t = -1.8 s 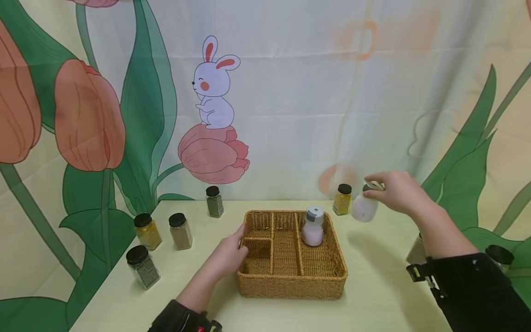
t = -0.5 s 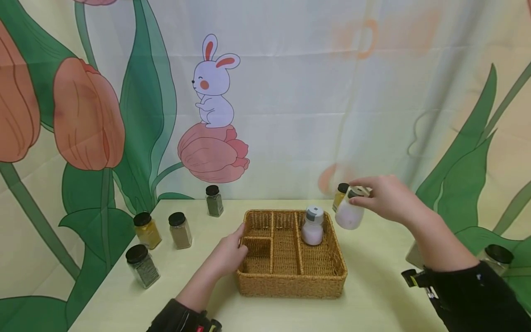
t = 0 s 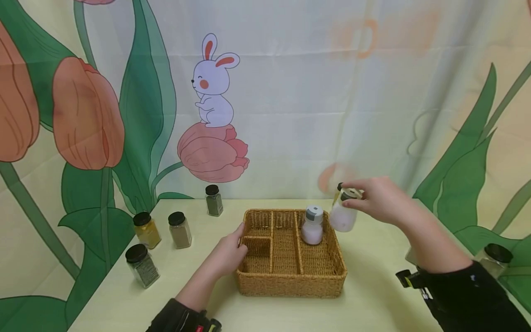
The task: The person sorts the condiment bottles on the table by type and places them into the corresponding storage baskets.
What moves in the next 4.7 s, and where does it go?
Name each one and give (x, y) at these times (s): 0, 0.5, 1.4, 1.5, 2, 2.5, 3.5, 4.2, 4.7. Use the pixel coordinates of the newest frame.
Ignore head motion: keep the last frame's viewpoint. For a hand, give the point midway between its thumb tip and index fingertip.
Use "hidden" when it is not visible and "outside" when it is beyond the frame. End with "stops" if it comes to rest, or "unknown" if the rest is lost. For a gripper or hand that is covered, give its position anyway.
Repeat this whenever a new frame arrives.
white shaker with cream lid: (344, 212) (335, 215) (322, 218) (321, 219) (319, 225) (319, 231) (317, 240) (316, 244) (316, 246)
right hand: (339, 195) (329, 197) (317, 200) (317, 201) (315, 206) (312, 214) (309, 223) (308, 228) (308, 230)

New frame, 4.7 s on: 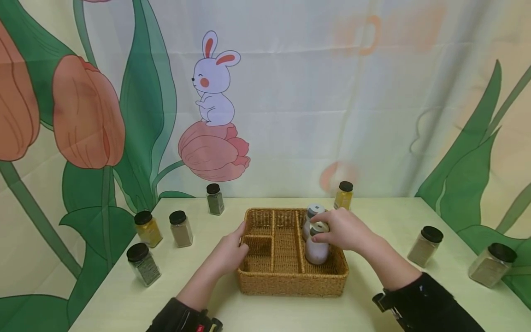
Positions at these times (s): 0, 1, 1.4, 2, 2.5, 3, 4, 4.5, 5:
right hand: (309, 229) (310, 229) (312, 226) (323, 213) (334, 207) (349, 207) (384, 216) (404, 225) unknown

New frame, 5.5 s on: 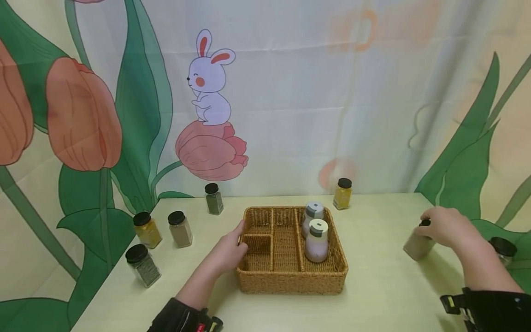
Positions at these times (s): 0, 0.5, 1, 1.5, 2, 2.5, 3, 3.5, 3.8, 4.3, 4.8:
brown spice jar with black lid: (420, 241) (415, 235) (414, 230) (409, 224) (400, 219) (386, 208) (367, 200) (344, 193) (335, 191) (319, 188) (305, 189)
right hand: (413, 224) (410, 218) (409, 214) (403, 207) (395, 200) (380, 192) (363, 184) (344, 180) (333, 177) (317, 175) (302, 176)

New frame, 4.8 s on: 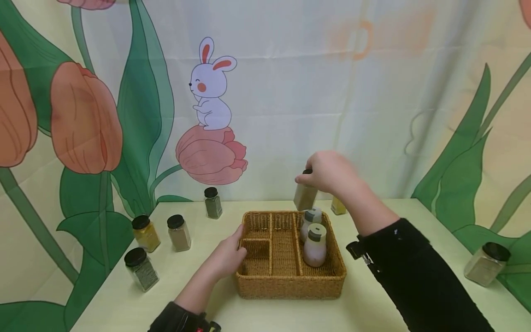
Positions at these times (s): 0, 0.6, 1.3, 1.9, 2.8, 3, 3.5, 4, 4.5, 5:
brown spice jar with black lid: (305, 192) (291, 197) (284, 208) (283, 218) (283, 227) stops
right hand: (300, 181) (285, 187) (277, 196) (275, 204) (275, 210) (275, 210) (276, 212) (276, 215) (278, 210) (283, 199)

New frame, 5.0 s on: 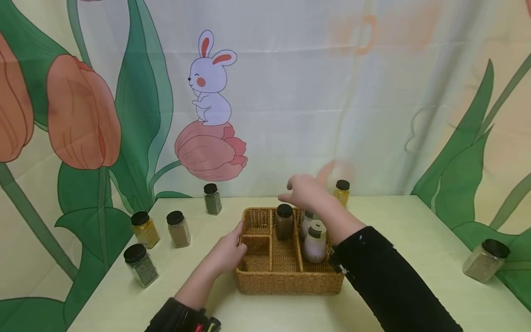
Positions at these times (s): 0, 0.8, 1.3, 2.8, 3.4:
right hand: (283, 196) (304, 184) (329, 186) (404, 205) (438, 211)

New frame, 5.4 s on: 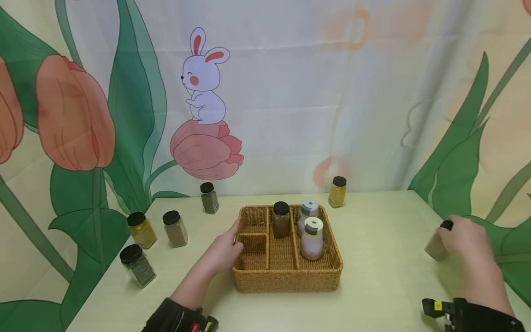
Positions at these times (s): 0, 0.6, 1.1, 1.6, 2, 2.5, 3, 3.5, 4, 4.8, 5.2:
tan spice jar with black lid: (439, 242) (429, 232) (419, 230) (410, 227) (403, 223) (393, 220) (381, 210) (371, 199) (358, 198) (333, 202) (322, 205)
right hand: (438, 219) (427, 210) (417, 209) (405, 207) (399, 204) (389, 201) (378, 190) (364, 182) (352, 179) (328, 185) (325, 193)

